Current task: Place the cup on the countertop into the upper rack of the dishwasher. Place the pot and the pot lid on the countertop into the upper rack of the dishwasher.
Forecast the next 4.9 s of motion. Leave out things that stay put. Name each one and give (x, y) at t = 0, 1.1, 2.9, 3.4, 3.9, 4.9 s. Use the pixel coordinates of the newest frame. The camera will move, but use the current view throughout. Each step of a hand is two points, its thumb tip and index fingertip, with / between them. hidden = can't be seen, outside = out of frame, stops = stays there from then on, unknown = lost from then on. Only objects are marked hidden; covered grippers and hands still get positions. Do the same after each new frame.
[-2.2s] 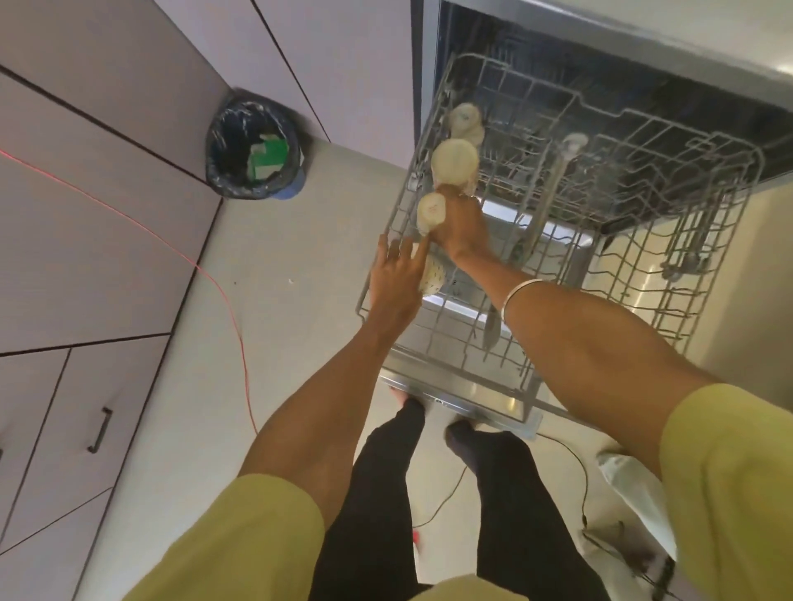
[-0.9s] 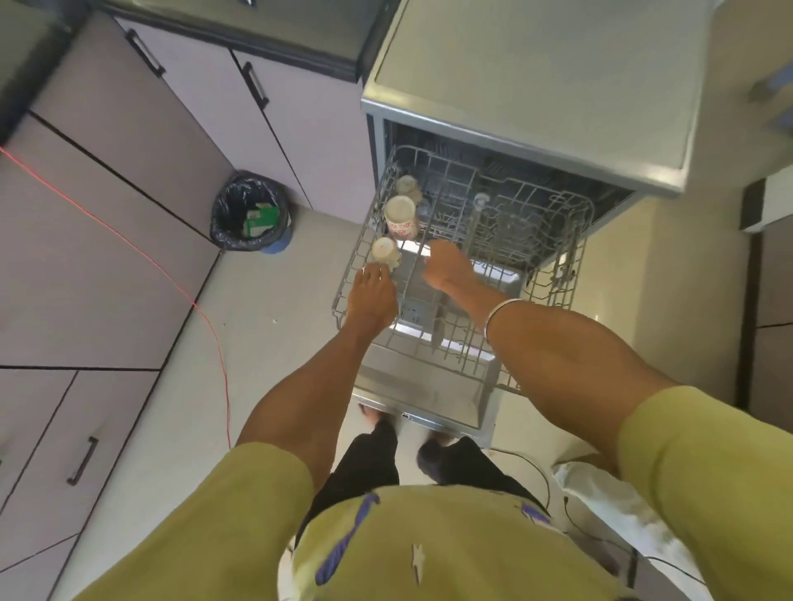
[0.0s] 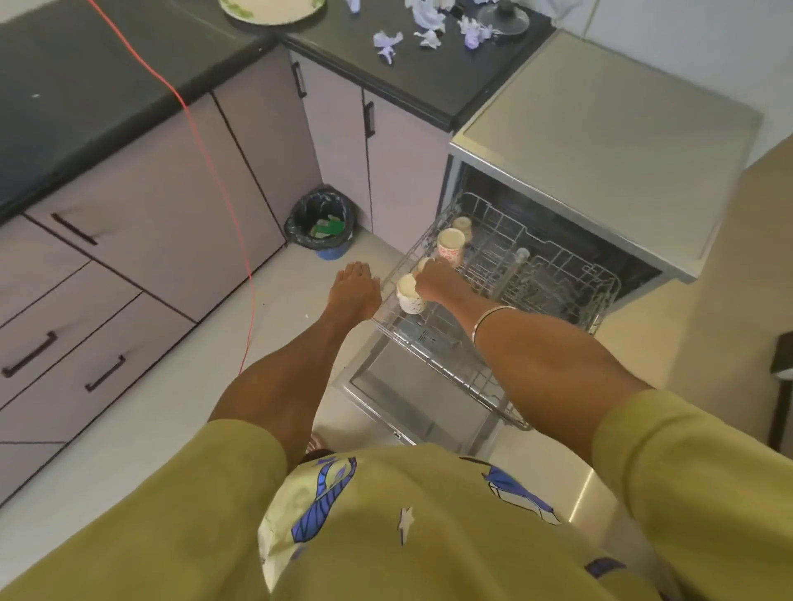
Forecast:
glass pot lid: (503, 17) (503, 17) (503, 17) (503, 17) (500, 16) outside
left hand: (374, 279)/(363, 271) (210, 204)/(208, 203) outside outside outside outside
right hand: (426, 281)/(431, 279) (282, 212)/(299, 208) (470, 9)/(475, 6) (500, 5)/outside (493, 5)/(512, 2) outside

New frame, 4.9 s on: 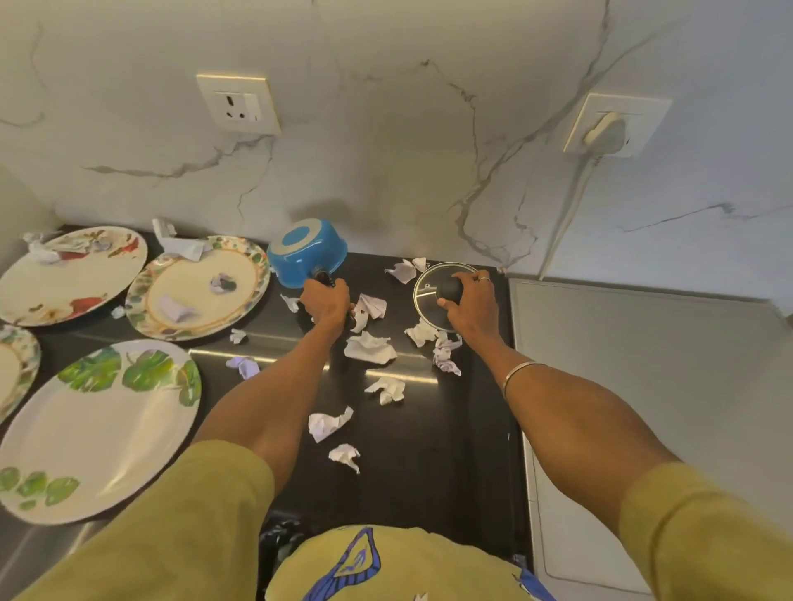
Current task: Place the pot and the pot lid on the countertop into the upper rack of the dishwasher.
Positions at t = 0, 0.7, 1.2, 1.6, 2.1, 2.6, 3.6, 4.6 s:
blue saucepan: (306, 250) (303, 290) (332, 388) (382, 496) outside outside outside outside
glass pot lid: (447, 295) (419, 363) (439, 514) outside outside outside outside outside
left hand: (338, 282)/(324, 284) (314, 347)/(301, 343) (320, 471)/(310, 456) outside/(350, 581) outside outside outside outside
right hand: (440, 303)/(455, 279) (408, 372)/(431, 345) (419, 528)/(462, 499) outside outside unknown

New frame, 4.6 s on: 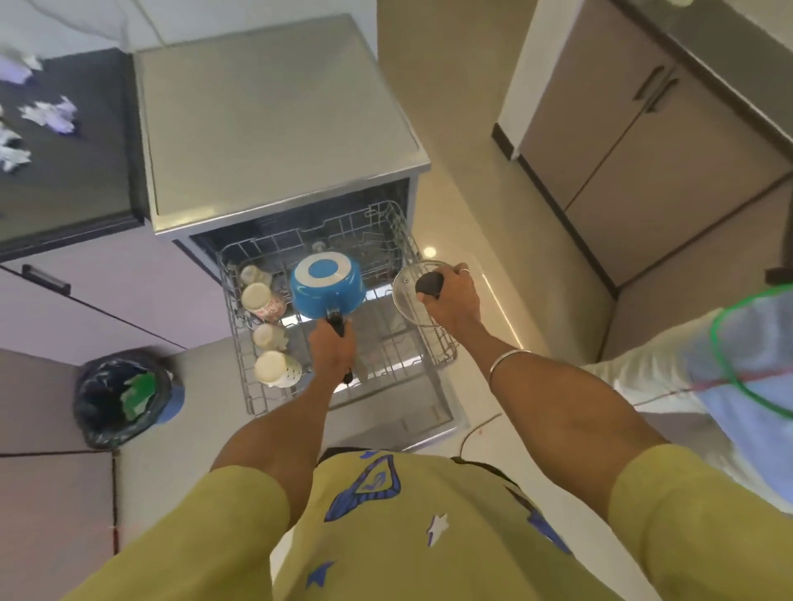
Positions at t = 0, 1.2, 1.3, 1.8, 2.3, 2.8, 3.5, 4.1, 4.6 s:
blue saucepan: (327, 284) (350, 238) (353, 239) (350, 251) (349, 248) (343, 260) stops
glass pot lid: (425, 292) (397, 326) (397, 327) (400, 341) (402, 341) (400, 335) stops
left hand: (348, 323)/(340, 325) (353, 279)/(344, 284) (356, 280)/(346, 282) (354, 290)/(345, 289) (350, 300)/(340, 293) (354, 324)/(348, 315) (350, 354)/(340, 342) (348, 399)/(335, 385) (344, 409)/(337, 391)
right hand: (419, 296)/(434, 277) (394, 320)/(395, 302) (396, 321)/(395, 303) (402, 338)/(399, 319) (402, 343)/(398, 320) (398, 342)/(401, 320) (395, 344)/(388, 322) (412, 371)/(395, 339) (388, 395)/(384, 380)

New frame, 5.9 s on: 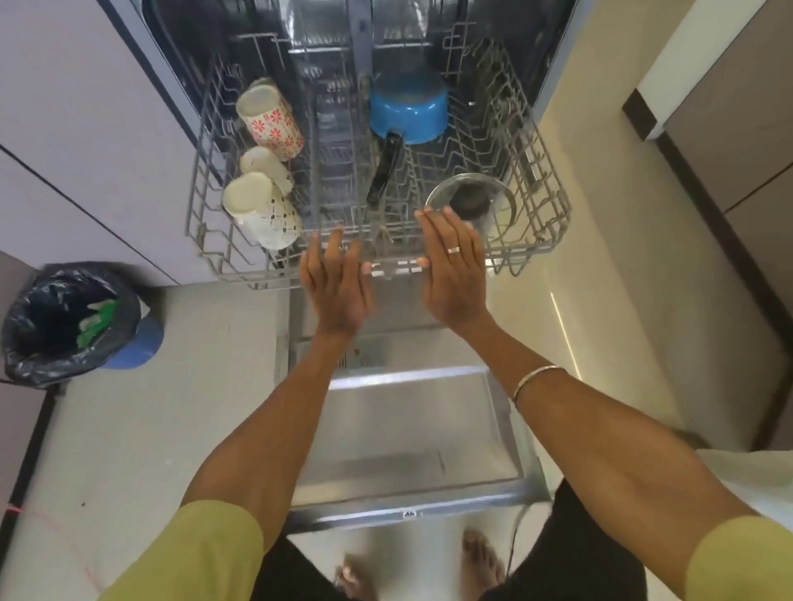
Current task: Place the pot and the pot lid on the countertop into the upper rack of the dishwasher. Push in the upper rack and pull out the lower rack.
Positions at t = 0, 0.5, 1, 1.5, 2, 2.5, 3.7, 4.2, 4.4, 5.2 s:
upper dishwasher rack: (375, 167) (372, 168) (370, 122) (370, 94) (370, 96) (369, 106) stops
lower dishwasher rack: hidden (378, 213) (378, 213) (378, 213) (378, 213) (378, 213) (378, 196) (379, 206) (378, 212) (382, 255)
left hand: (358, 256)/(355, 238) (355, 205)/(347, 181) (357, 164)/(339, 133) (361, 129)/(340, 93) (360, 128)/(337, 90) (371, 193)/(348, 162) (365, 205)/(365, 209) (365, 213)/(365, 221) (366, 227)/(367, 238) (367, 288)/(372, 293)
right hand: (429, 246)/(427, 211) (427, 199)/(426, 164) (405, 161)/(419, 122) (401, 122)/(414, 81) (398, 123)/(414, 79) (411, 159)/(418, 124) (394, 206)/(398, 202) (395, 216)/(400, 213) (400, 232)/(404, 228) (403, 289)/(407, 278)

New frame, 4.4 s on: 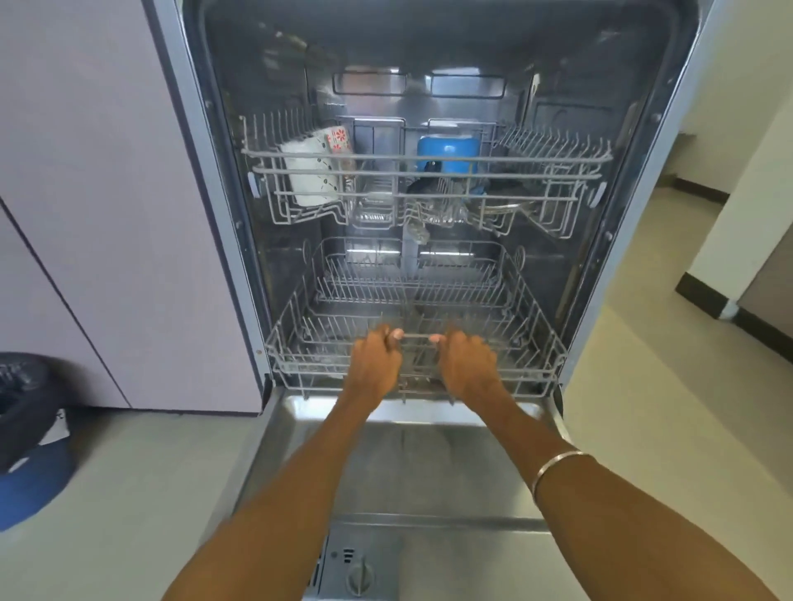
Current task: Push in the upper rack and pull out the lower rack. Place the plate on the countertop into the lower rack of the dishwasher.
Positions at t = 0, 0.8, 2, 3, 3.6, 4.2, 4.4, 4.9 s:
lower dishwasher rack: (415, 322) (416, 366) (417, 508) (418, 491) stops
left hand: (397, 333)/(397, 349) (388, 412)/(395, 425) outside unknown
right hand: (446, 345)/(451, 344) (451, 422)/(458, 407) outside unknown

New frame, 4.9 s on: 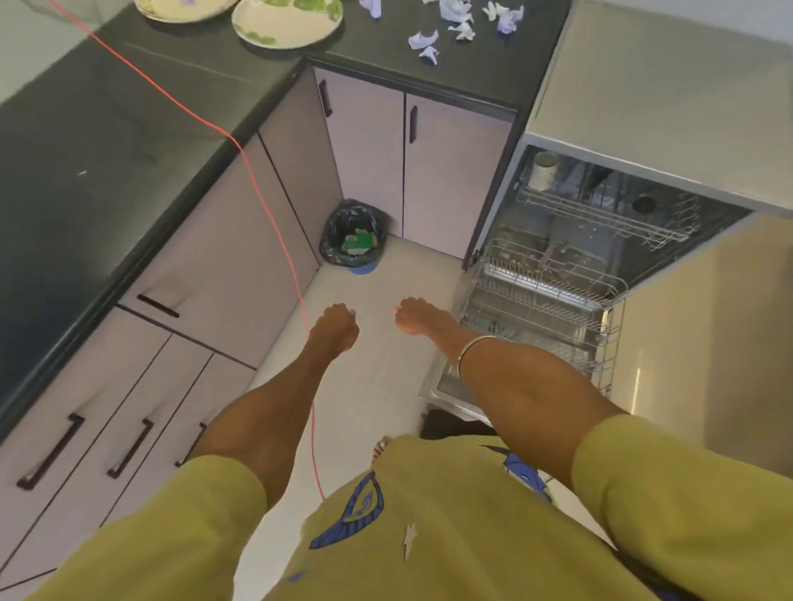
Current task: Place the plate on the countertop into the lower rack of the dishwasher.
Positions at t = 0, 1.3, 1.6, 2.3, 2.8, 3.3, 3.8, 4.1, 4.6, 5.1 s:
white plate with green leaves: (287, 19) (287, 19) (287, 19) (287, 19) (288, 23) outside outside outside outside outside
left hand: (347, 314)/(342, 320) (321, 36)/(321, 52) (312, 7)/(312, 22) (341, 13)/(326, 14) (334, 45)/(325, 31) (322, 4)/outside outside outside outside outside
right hand: (405, 312)/(402, 309) (360, 28)/(365, 41) outside/(357, 1) outside outside outside outside outside outside outside

